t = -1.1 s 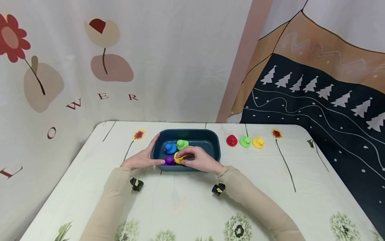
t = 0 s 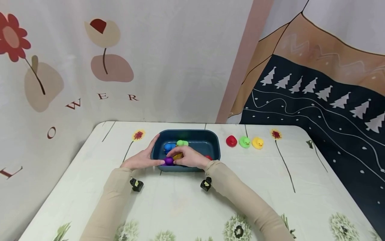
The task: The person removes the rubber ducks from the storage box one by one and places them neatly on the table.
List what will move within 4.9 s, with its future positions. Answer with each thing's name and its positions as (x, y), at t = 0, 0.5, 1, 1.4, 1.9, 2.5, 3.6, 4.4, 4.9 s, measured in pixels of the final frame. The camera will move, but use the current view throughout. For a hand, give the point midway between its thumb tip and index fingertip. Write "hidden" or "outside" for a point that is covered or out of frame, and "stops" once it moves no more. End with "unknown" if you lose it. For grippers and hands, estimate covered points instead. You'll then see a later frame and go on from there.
purple rubber duck: (169, 161) (169, 161) (169, 162) (170, 160) (179, 156) (190, 150) (221, 145) (241, 149) (251, 151)
right hand: (165, 160) (164, 161) (163, 163) (165, 160) (175, 155) (187, 148) (217, 142) (237, 147) (248, 149)

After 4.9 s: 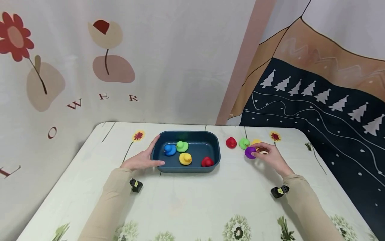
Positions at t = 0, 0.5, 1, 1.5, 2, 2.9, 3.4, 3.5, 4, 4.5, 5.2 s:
purple rubber duck: (250, 153) (263, 154) (269, 152) (271, 146) stops
right hand: (247, 150) (260, 151) (268, 149) (270, 144) (268, 143) (270, 141) (259, 144) (256, 145) (240, 149) (227, 151) (211, 155)

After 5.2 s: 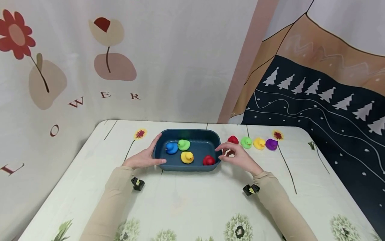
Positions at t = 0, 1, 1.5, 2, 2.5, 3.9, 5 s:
red rubber duck: (209, 160) (208, 161) (207, 161) (210, 159) (212, 152) (234, 150) (236, 153)
right hand: (213, 154) (202, 160) (201, 162) (203, 155) (208, 149) (231, 147) (233, 151)

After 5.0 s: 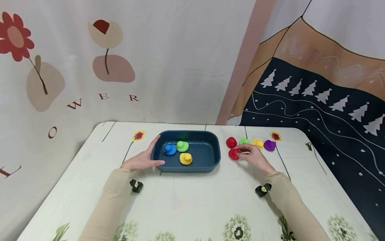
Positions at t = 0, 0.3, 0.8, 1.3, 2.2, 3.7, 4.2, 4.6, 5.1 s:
right hand: (231, 152) (231, 152) (230, 151) (231, 146) (222, 148) (198, 150) (188, 152) (183, 152) (182, 155)

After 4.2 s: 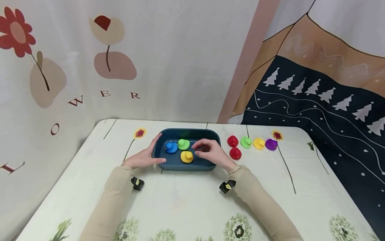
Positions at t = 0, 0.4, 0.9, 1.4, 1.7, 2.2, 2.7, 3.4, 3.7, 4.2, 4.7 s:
yellow rubber duck: (186, 157) (186, 157) (186, 157) (187, 159) (187, 158) (192, 153) (199, 153) (213, 152) (221, 151) (235, 151) (246, 151)
right hand: (189, 150) (184, 150) (183, 153) (182, 158) (181, 157) (187, 152) (195, 152) (209, 149) (217, 149) (231, 148) (243, 149)

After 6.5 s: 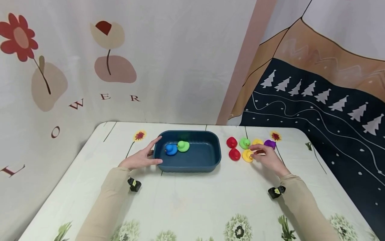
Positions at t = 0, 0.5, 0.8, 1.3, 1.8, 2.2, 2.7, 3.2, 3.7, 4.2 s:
right hand: (245, 153) (241, 146) (235, 144) (219, 141) (208, 140) (198, 138) (189, 136) (181, 137) (177, 142) (175, 148)

